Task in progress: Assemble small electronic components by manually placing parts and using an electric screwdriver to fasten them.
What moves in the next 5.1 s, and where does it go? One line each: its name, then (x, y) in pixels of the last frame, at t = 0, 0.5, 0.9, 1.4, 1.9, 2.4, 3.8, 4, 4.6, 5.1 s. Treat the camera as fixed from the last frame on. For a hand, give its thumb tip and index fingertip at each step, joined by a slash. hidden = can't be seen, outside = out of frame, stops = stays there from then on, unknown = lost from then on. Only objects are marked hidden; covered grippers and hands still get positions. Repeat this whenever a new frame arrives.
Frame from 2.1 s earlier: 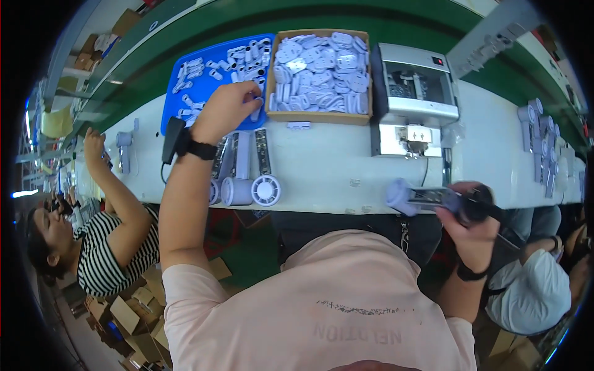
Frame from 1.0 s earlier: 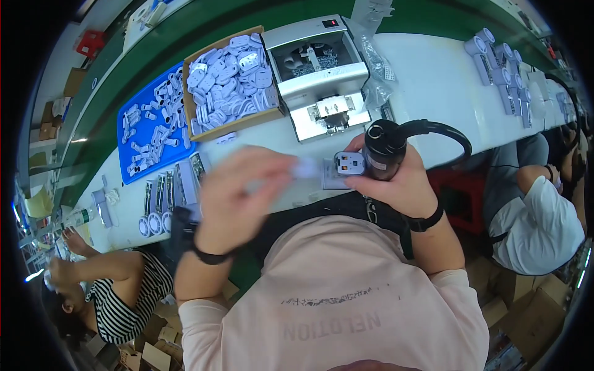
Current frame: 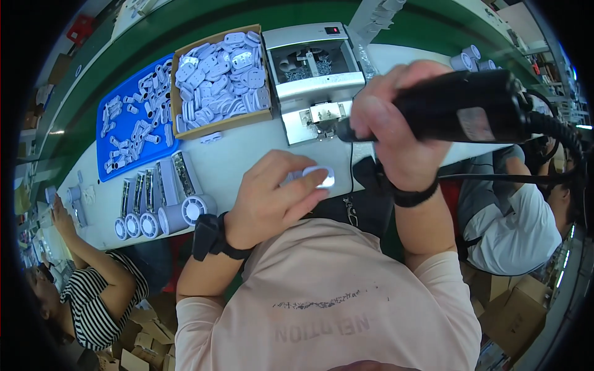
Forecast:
black electric screwdriver: (445, 109) (395, 113) (451, 174) (440, 215) (390, 86) (470, 208) (443, 204) (483, 185) (459, 139) (488, 142)
lavender handheld fan body: (303, 179) (316, 184) (318, 186) (326, 194) (322, 191) (321, 185) (323, 190) (254, 190) (103, 218) hidden
lavender handheld fan body: hidden hidden hidden hidden (427, 122) (427, 122) (427, 122) (427, 122) (436, 117) (450, 122)
lavender oval end cap: (319, 177) (327, 182) (330, 182) (337, 190) (332, 188) (333, 181) (342, 175) (283, 166) hidden hidden
left hand: (322, 195)/(326, 175) (331, 194)/(329, 169) (334, 191)/(332, 166) (344, 202)/(343, 174) (336, 205)/(329, 184) (332, 197)/(331, 177) (338, 198)/(345, 174) (277, 189)/(267, 145) (108, 206)/(100, 192) (163, 126)/(157, 109)
right hand: (357, 115)/(389, 77) (347, 121)/(361, 90) (431, 191)/(453, 91) (374, 225)/(445, 152) (336, 93)/(359, 63) (458, 196)/(493, 125) (452, 210)/(470, 166) (509, 186)/(521, 154) (449, 148)/(459, 141) (468, 139)/(480, 133)

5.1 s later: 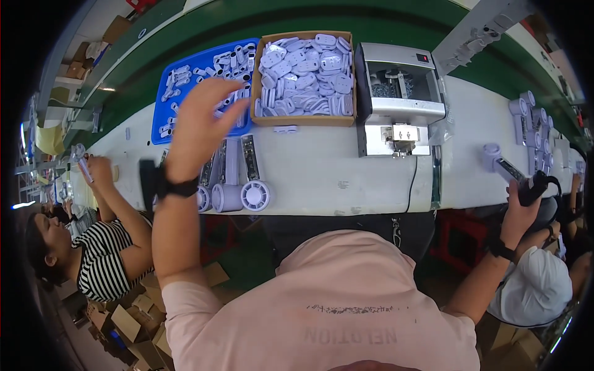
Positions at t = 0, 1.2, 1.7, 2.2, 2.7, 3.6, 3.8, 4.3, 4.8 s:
black electric screwdriver: (531, 190) (432, 200) (525, 185) (465, 138) (470, 120) (509, 199) (505, 195) (514, 184) (453, 142)
lavender handheld fan body: (502, 164) (392, 200) (389, 199) (390, 197) (387, 195) (383, 198) (384, 199) (383, 209) (382, 208)
lavender oval end cap: hidden (406, 200) (405, 198) (395, 195) (395, 191) (395, 195) (396, 197) (397, 207) (393, 207)
left hand: (242, 103)/(239, 86) (397, 211)/(413, 191) (397, 214)/(410, 195) (389, 208)/(396, 188) (393, 205)/(398, 186) (397, 207)/(400, 186) (398, 208)/(402, 188) (397, 220)/(399, 193) (393, 224)/(396, 195)
right hand: (514, 184)/(525, 180) (404, 212)/(418, 180) (481, 177)/(506, 145) (408, 137)/(434, 111) (415, 121)/(438, 101) (498, 197)/(520, 135) (491, 186)/(514, 131) (484, 167)/(520, 132) (419, 144)/(433, 123)

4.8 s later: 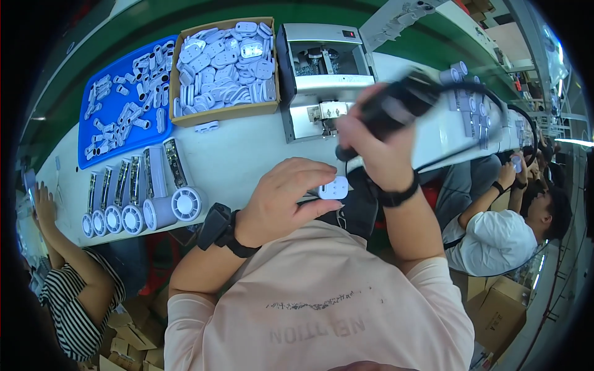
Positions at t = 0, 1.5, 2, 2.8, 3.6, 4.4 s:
black electric screwdriver: (390, 111) (482, 201) (480, 200) (484, 162) (476, 183) (452, 164)
lavender handheld fan body: (321, 191) (322, 179) (321, 179) (323, 177) (293, 176) (100, 205)
lavender oval end cap: (333, 188) (334, 172) (333, 172) (335, 168) (313, 155) hidden
left hand: (336, 205)/(334, 175) (330, 189)/(338, 175) (331, 191)/(338, 174) (337, 186)/(338, 172) (295, 189)/(291, 139) (98, 198)/(91, 182)
right hand: (352, 119)/(366, 94) (480, 226)/(501, 156) (473, 220)/(497, 150) (417, 158)/(451, 104) (495, 182)/(503, 150) (437, 162)/(449, 157)

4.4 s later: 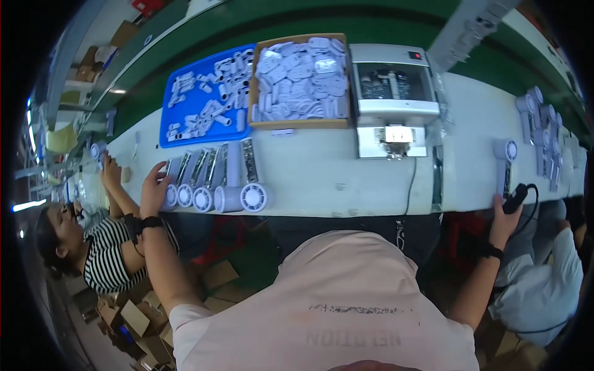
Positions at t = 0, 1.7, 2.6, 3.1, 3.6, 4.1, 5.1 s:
black electric screwdriver: (515, 198) (429, 185) (452, 187) (480, 148) (491, 167) (485, 223) (430, 136)
lavender handheld fan body: (505, 165) (395, 189) (387, 191) (365, 195) (368, 200) (371, 202) (369, 206)
lavender oval end cap: hidden (403, 186) (394, 198) (375, 195) (382, 198) (385, 200) (384, 206)
left hand: (171, 178)/(166, 163) (385, 196)/(405, 192) (383, 210)/(398, 195) (370, 209)/(381, 197) (381, 209)/(385, 185) (385, 210)/(391, 189) (384, 219)/(383, 191)
right hand: (501, 194)/(514, 190) (405, 207)/(419, 169) (428, 202)/(434, 178) (408, 133)/(439, 111) (443, 147)/(466, 113) (436, 216)/(483, 144) (405, 141)/(422, 117)

